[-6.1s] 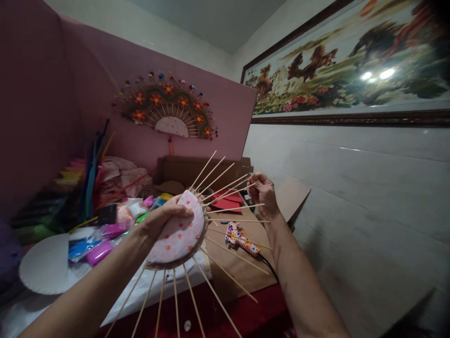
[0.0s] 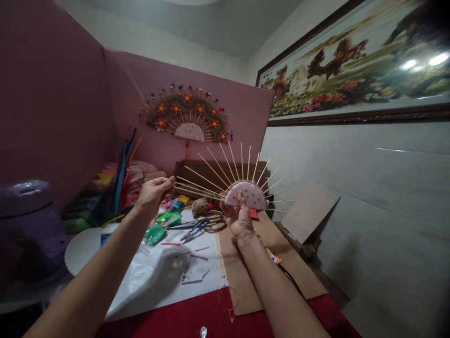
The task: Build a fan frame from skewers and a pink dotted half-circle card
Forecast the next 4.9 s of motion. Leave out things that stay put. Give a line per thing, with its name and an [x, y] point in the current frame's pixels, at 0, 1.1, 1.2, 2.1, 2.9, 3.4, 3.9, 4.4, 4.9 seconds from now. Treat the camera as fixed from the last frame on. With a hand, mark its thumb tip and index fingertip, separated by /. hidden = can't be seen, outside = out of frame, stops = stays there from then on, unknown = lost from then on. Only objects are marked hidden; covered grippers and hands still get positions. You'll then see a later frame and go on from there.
pink dotted half-circle fan frame with skewers: [245, 194] [239, 198] [238, 198] stops
strand of jute twine: [193, 191] [212, 198] [210, 199] [208, 200] [205, 202] [207, 203] [208, 203] [211, 206] [210, 207]
left hand: [178, 180]/[173, 187] [211, 199]/[211, 201] [210, 198]/[211, 203] [207, 198]/[205, 208] [208, 202]/[205, 211] [209, 201]/[206, 211] [209, 201]/[207, 211] [215, 207]/[212, 209] [214, 207]/[212, 209]
right hand: [241, 192]/[235, 191] [235, 193]/[227, 191] [233, 193]/[225, 192] [232, 195]/[227, 194] [231, 196]/[227, 196] [233, 195]/[227, 193] [233, 195]/[227, 195] stops

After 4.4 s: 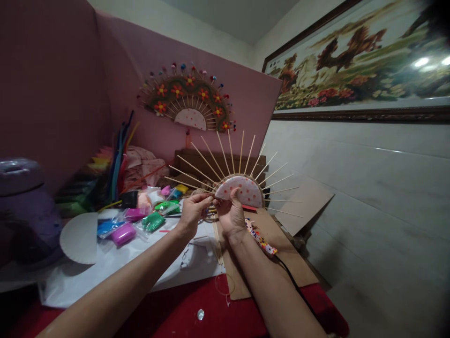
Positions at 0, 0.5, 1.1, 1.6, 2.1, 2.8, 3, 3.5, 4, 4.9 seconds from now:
strand of jute twine: [212, 195] [210, 197] [210, 200] [206, 205] [207, 190] [202, 187] [202, 187] [205, 188] [206, 188] [208, 195]
left hand: [216, 197]/[213, 199] [215, 197]/[213, 199] [215, 201]/[212, 204] [216, 208]/[209, 212] [206, 192]/[204, 188] [197, 184]/[198, 181] [196, 184]/[197, 181] [200, 186]/[200, 182] [203, 188]/[202, 183] [209, 193]/[209, 198]
right hand: [236, 186]/[227, 186] [234, 186]/[227, 187] [237, 186]/[223, 186] [235, 187]/[219, 185] [240, 187]/[226, 185] [234, 190]/[220, 189] [233, 190]/[219, 191] [237, 189]/[222, 191] [237, 188]/[224, 191] [235, 188]/[218, 196]

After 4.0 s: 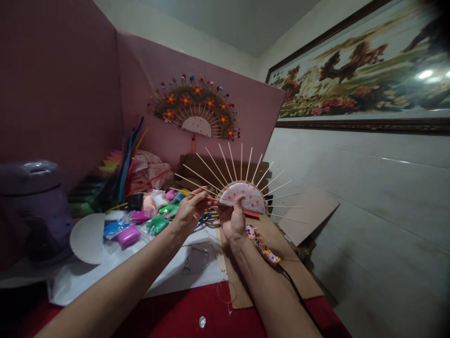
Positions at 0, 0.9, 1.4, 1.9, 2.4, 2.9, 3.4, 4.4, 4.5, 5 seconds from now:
strand of jute twine: [210, 193] [213, 201] [214, 206] [213, 207] [215, 206] [216, 205] stops
left hand: [208, 193]/[207, 188] [214, 199]/[213, 203] [220, 207]/[212, 202] [220, 208]/[211, 204] [220, 208]/[212, 205] [217, 207]/[216, 208] stops
right hand: [241, 194]/[228, 197] [239, 194]/[222, 202] [239, 195]/[223, 204] [237, 198]/[224, 206] [240, 196]/[222, 205] [244, 193]/[228, 202] [243, 194]/[228, 202] [246, 195]/[231, 200] [246, 195]/[231, 201] [244, 195]/[231, 205]

